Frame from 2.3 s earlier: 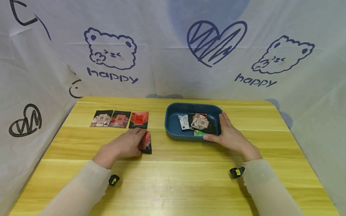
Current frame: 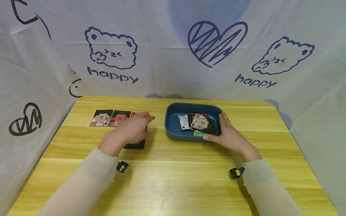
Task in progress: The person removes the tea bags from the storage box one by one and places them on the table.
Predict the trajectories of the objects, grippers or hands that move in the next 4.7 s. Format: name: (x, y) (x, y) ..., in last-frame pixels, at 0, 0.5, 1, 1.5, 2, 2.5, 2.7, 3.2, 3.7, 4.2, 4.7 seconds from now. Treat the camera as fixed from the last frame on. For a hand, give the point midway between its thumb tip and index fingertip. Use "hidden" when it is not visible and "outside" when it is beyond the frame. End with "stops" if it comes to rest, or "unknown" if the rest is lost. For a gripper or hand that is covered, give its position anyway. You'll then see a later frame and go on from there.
beige and black tea bag: (201, 122) (201, 122) (203, 123) (200, 122) (193, 127) (192, 126) (192, 124) (191, 128) (191, 127) (191, 125) (189, 120)
left hand: (153, 124) (184, 120) (196, 123) (195, 127) (185, 128) (190, 122) (188, 123) (192, 122) (187, 123) (188, 121) (187, 116)

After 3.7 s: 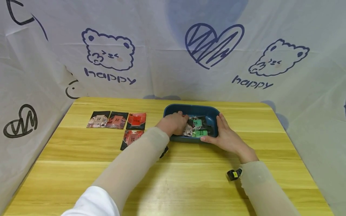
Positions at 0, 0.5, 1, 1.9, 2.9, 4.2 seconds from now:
beige and black tea bag: (189, 128) (189, 126) (187, 121) (137, 123) (112, 140) (114, 141)
left hand: (185, 124) (186, 122) (185, 117) (138, 120) (115, 136) (116, 138)

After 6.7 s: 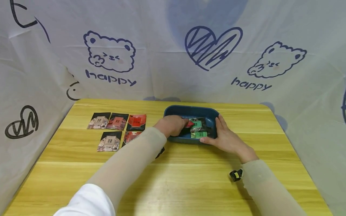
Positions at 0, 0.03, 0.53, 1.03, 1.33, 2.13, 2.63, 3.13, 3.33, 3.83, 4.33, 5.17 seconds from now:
pinkish-red and black tea bag: (188, 127) (188, 127) (189, 127) (189, 128) (189, 126) (188, 121) (182, 121) (169, 122) (161, 124) (124, 127) (95, 133) (92, 138)
left hand: (184, 124) (184, 124) (184, 124) (186, 124) (185, 124) (185, 121) (179, 121) (168, 122) (160, 124) (126, 127) (99, 133) (93, 138)

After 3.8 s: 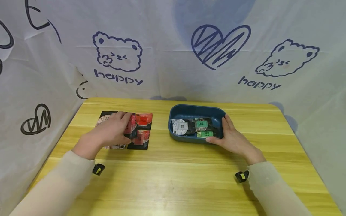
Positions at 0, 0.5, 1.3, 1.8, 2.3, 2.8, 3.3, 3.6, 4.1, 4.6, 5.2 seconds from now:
pinkish-red and black tea bag: (131, 125) (103, 131) (100, 136) (101, 136) (100, 137) stops
left hand: (133, 126) (106, 131) (101, 136) (103, 136) unknown

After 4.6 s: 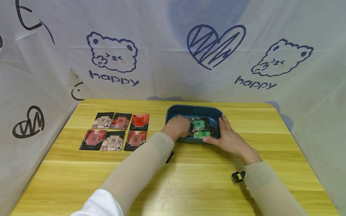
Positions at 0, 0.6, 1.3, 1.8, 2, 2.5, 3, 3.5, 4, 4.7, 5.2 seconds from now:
white and black tea bag: hidden hidden (190, 122) (191, 123) (192, 122) (189, 120) (187, 118) (186, 116) (180, 119) (162, 122) (147, 131)
left hand: (187, 126) (187, 124) (186, 121) (187, 121) (188, 121) (186, 120) (183, 118) (185, 116) (177, 118) (161, 122) (147, 130)

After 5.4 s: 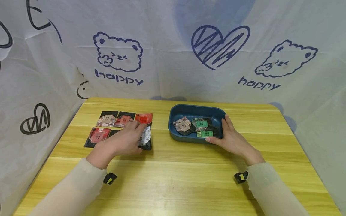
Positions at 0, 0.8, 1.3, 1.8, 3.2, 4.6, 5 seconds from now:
white and black tea bag: (145, 137) (141, 161) (140, 162) (139, 161) (138, 156) stops
pale pink and black tea bag: (184, 125) (184, 125) (184, 125) (184, 125) (184, 125) (193, 128) (193, 126)
left hand: (146, 136) (140, 157) (139, 160) (139, 159) (177, 128) (188, 124) (189, 122)

